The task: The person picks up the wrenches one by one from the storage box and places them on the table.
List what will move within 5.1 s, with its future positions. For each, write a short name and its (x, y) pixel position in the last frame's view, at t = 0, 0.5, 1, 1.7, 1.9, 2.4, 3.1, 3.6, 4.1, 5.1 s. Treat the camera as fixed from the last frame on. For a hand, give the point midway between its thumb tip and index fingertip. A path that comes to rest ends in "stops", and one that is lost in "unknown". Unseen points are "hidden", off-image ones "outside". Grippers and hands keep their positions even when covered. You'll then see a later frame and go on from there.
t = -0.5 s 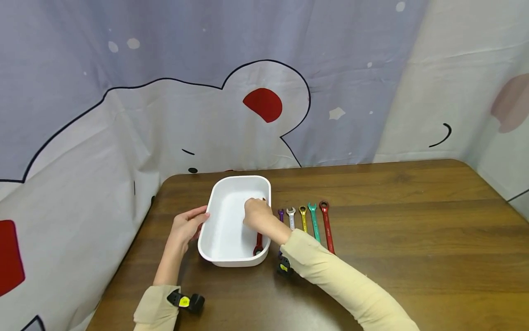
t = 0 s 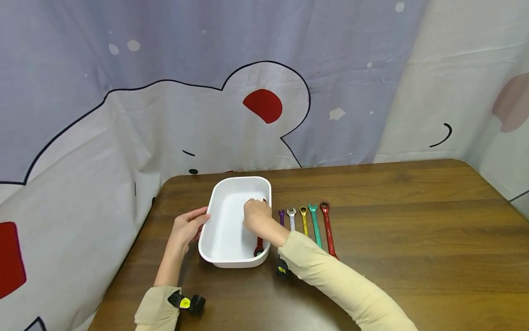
red combination wrench: (261, 229) (259, 228) (254, 229) (250, 230) (249, 230) (248, 230) (247, 231) (245, 231) (242, 231) (240, 229)
right hand: (249, 214) (247, 214) (245, 213) (244, 219) (245, 222) (245, 222) (242, 224) (239, 227) (237, 228) (232, 224)

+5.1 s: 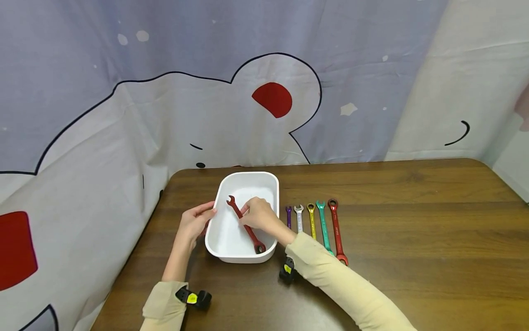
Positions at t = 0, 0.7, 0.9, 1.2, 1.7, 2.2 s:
red combination wrench: (246, 225) (243, 221) (242, 219) (241, 217) (240, 214) hidden
right hand: (239, 219) (235, 214) (235, 212) (234, 210) (234, 206) unknown

